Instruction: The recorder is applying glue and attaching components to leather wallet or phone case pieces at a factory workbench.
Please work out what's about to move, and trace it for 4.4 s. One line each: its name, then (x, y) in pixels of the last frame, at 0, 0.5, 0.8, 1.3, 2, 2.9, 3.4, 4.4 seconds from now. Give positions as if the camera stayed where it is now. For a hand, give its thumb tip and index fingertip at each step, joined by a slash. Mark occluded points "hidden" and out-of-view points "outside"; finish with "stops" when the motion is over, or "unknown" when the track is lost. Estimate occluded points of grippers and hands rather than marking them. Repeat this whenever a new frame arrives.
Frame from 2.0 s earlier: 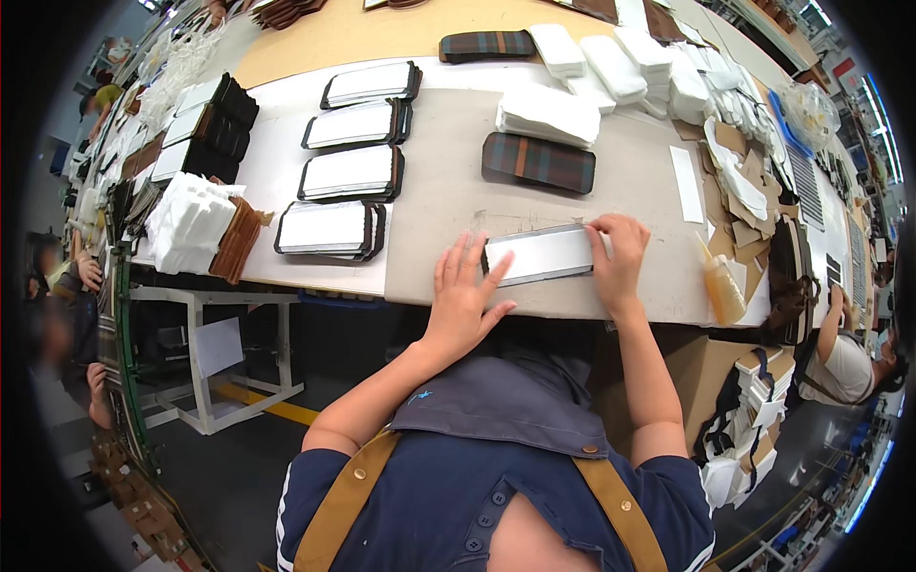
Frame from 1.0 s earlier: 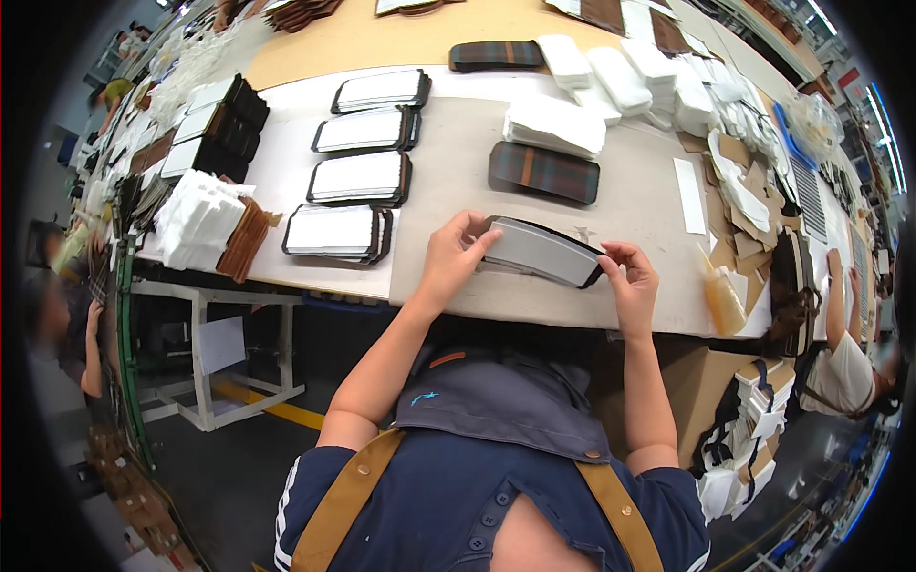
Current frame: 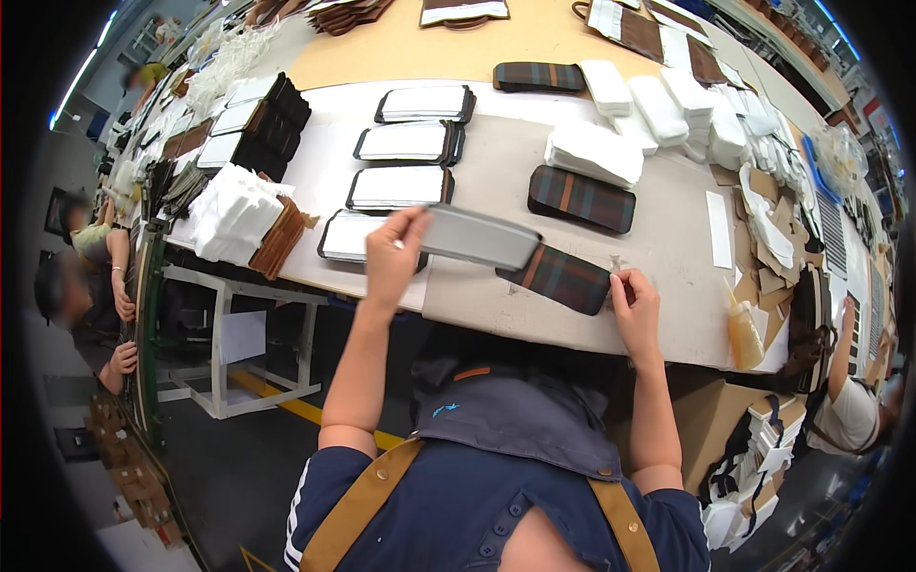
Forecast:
fabric panel with white backing: (477, 237) (399, 188) stops
glue squeeze bottle: (744, 335) (744, 335) (744, 335) (744, 333) (717, 312) (674, 314) (661, 316) (588, 277)
left hand: (423, 215)/(424, 211) (376, 185)/(362, 163) (523, 305)/(534, 269) (546, 307)/(558, 279) (582, 295)/(606, 280) (505, 289)/(514, 281) (501, 287)/(512, 280) (492, 278)/(500, 269)
right hand: (614, 277)/(613, 283) (623, 276)/(627, 281) (634, 273)/(640, 269) (746, 342)/(762, 340) (724, 330)/(749, 307) (679, 317)/(705, 306) (658, 322)/(696, 309) (587, 293)/(629, 252)

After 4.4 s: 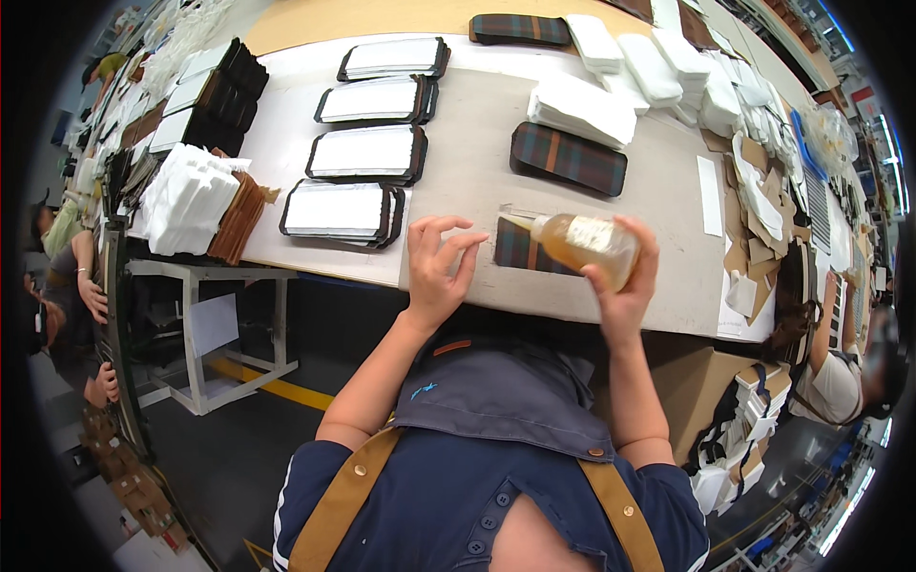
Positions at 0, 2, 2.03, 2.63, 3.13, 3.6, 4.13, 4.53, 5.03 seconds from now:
glue squeeze bottle: (584, 246) (687, 235) (687, 235) (694, 290) (654, 337) (609, 331) (615, 303) (718, 302) (722, 305)
left hand: (473, 244)/(482, 236) (538, 283)/(546, 267) (538, 283)/(546, 267) (535, 277)/(545, 259) (517, 257)/(536, 244) (439, 234)/(453, 221) (442, 238)/(458, 230) (444, 238)/(460, 227) (508, 193)/(525, 172)
right hand: (580, 263)/(626, 219) (696, 243)/(715, 206) (695, 243)/(715, 206) (714, 300)/(725, 267) (650, 357)/(694, 338) (585, 354)/(650, 330) (642, 336)/(661, 294) (736, 311)/(753, 313) (576, 119)/(579, 115)

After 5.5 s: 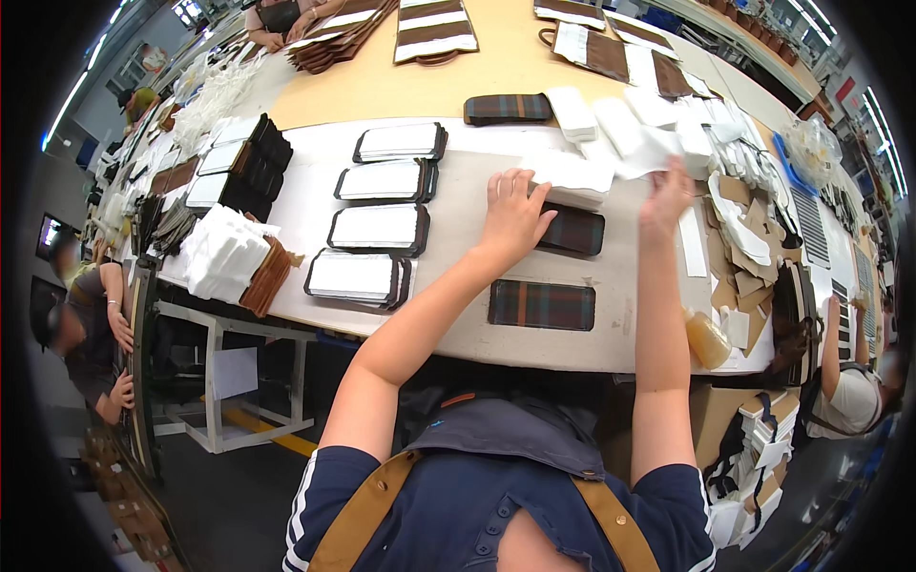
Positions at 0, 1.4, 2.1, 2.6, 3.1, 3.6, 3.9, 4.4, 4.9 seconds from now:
thin white lining sheet: (647, 152) (569, 291) (562, 293) (546, 304) (545, 303) (544, 303) (544, 303) stops
left hand: (547, 215)/(546, 183) (545, 268)/(552, 271) (514, 284)/(515, 294) (497, 307)/(487, 307) (498, 308)/(486, 307) (496, 307)/(486, 302) (497, 309)/(504, 292) (487, 307)/(494, 288) (508, 344)/(506, 291)
right hand: (676, 157)/(670, 159) (573, 319)/(572, 292) (593, 295)/(587, 292) (575, 312)/(591, 315) (575, 310)/(591, 312) (576, 311)/(591, 310) (574, 313)/(581, 295) (589, 310)/(607, 280) (569, 348)/(599, 294)

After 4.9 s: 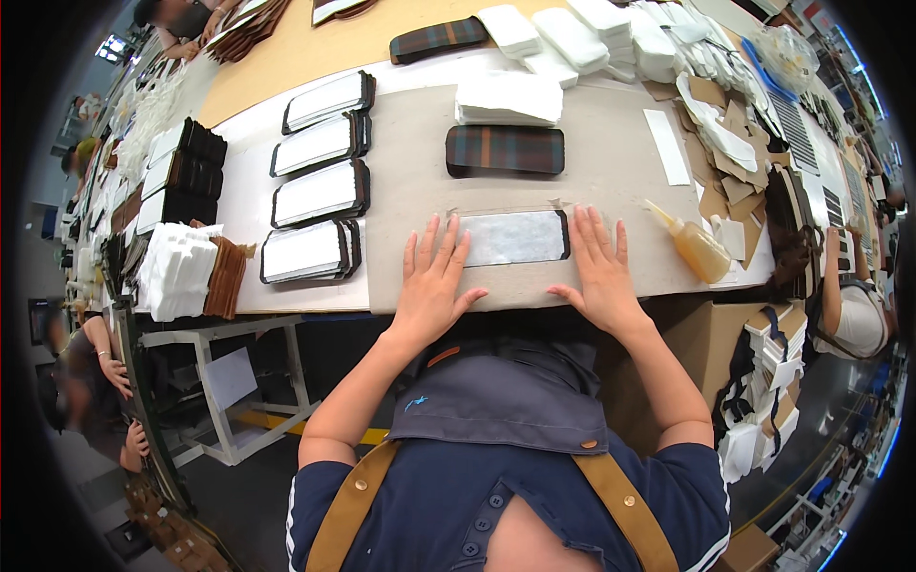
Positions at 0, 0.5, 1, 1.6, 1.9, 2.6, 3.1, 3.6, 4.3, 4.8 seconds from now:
white rectangular card strip: (666, 147) (663, 141) (649, 128) (494, 213) (515, 205) (507, 236) stops
left hand: (480, 289)/(467, 232) (543, 302)/(547, 257) (549, 289)/(554, 242) (465, 224)/(466, 213) (455, 242)/(442, 220) (449, 258)/(448, 238) (449, 257)/(447, 234) (455, 258)/(456, 236) (453, 259)/(454, 234) (521, 270)/(506, 222)
right hand: (549, 283)/(572, 218) (670, 176)/(678, 164) (681, 158)/(685, 156) (525, 244)/(528, 178) (544, 230)/(546, 183) (533, 254)/(527, 216) (531, 254)/(525, 214) (555, 238)/(547, 208) (557, 237)/(555, 211) (514, 277)/(511, 226)

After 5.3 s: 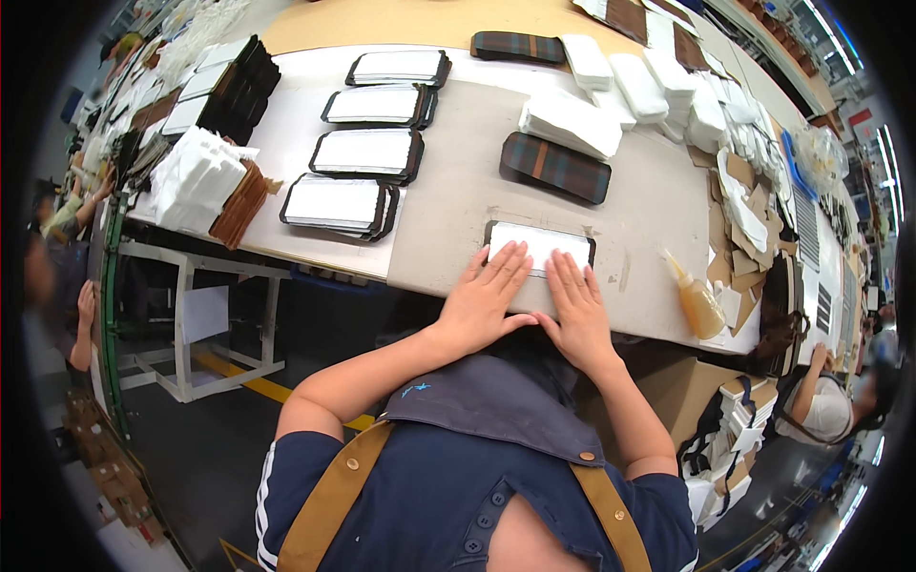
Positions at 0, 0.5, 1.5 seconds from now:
dark plaid fabric piece: (540, 250) (527, 258) (380, 153)
thin white lining sheet: (540, 255) (520, 262) (375, 156)
white rectangular card strip: (540, 247) (531, 255) (384, 152)
left hand: (535, 321)/(528, 256) (497, 260)/(480, 217) (352, 147)/(344, 153)
right hand: (536, 312)/(549, 261) (588, 243)/(595, 242) (416, 168)/(440, 122)

